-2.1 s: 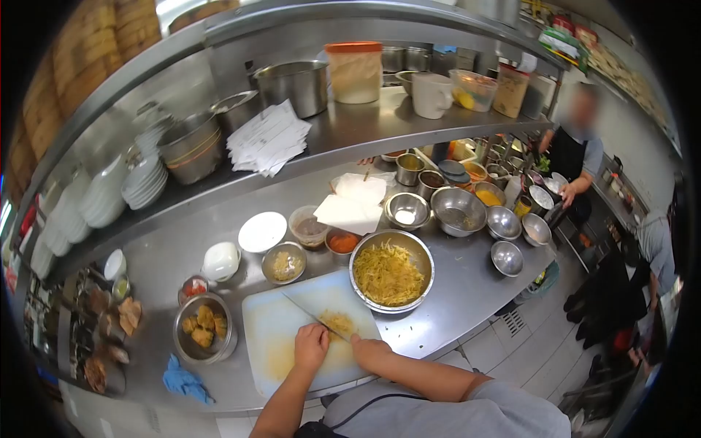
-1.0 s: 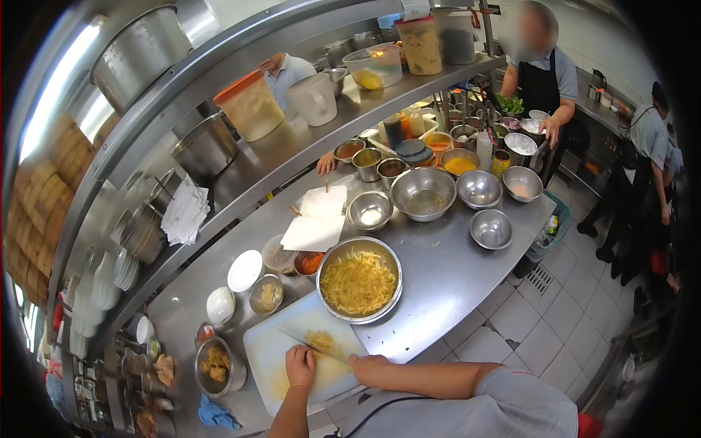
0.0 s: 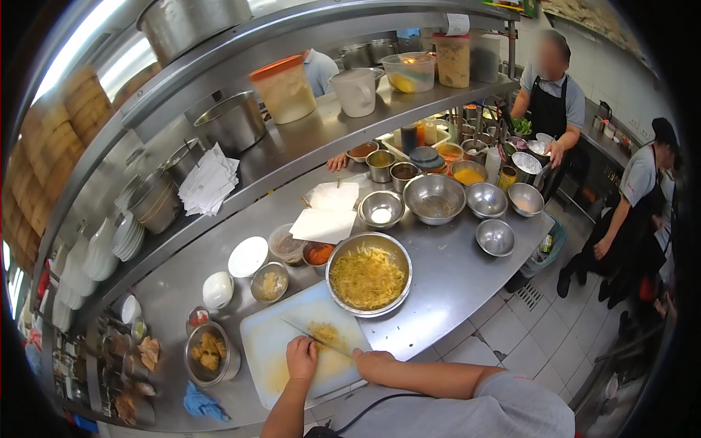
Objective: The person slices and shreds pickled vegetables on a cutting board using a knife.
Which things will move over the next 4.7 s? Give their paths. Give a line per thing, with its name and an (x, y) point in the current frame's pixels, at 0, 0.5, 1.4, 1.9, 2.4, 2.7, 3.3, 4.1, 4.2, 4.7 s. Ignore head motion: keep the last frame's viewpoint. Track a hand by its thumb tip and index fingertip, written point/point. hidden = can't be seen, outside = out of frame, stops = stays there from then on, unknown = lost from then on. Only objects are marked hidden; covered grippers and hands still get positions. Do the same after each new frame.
right hand: (363, 362)/(362, 358) (356, 363)/(356, 359) (347, 359)/(348, 355) stops

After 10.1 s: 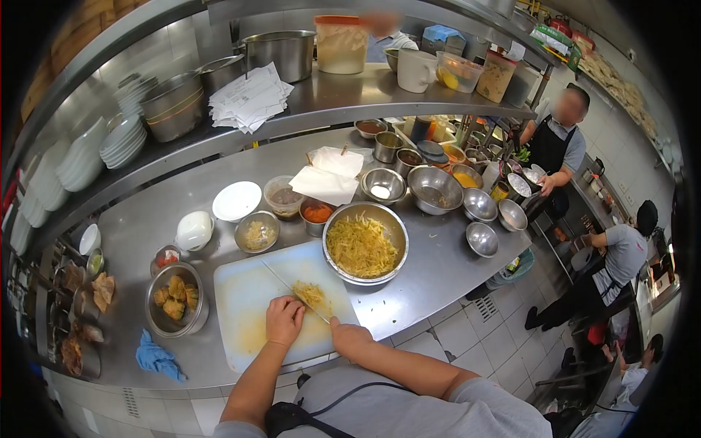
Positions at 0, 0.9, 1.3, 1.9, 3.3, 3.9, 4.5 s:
long kitchen knife with yellow handle: (302, 298) (303, 298) (302, 297) (317, 300) (295, 296) stops
right hand: (338, 332)/(338, 327) (338, 331)/(338, 327) (338, 332)/(337, 327) (352, 332)/(359, 325) (330, 325)/(333, 318) unknown

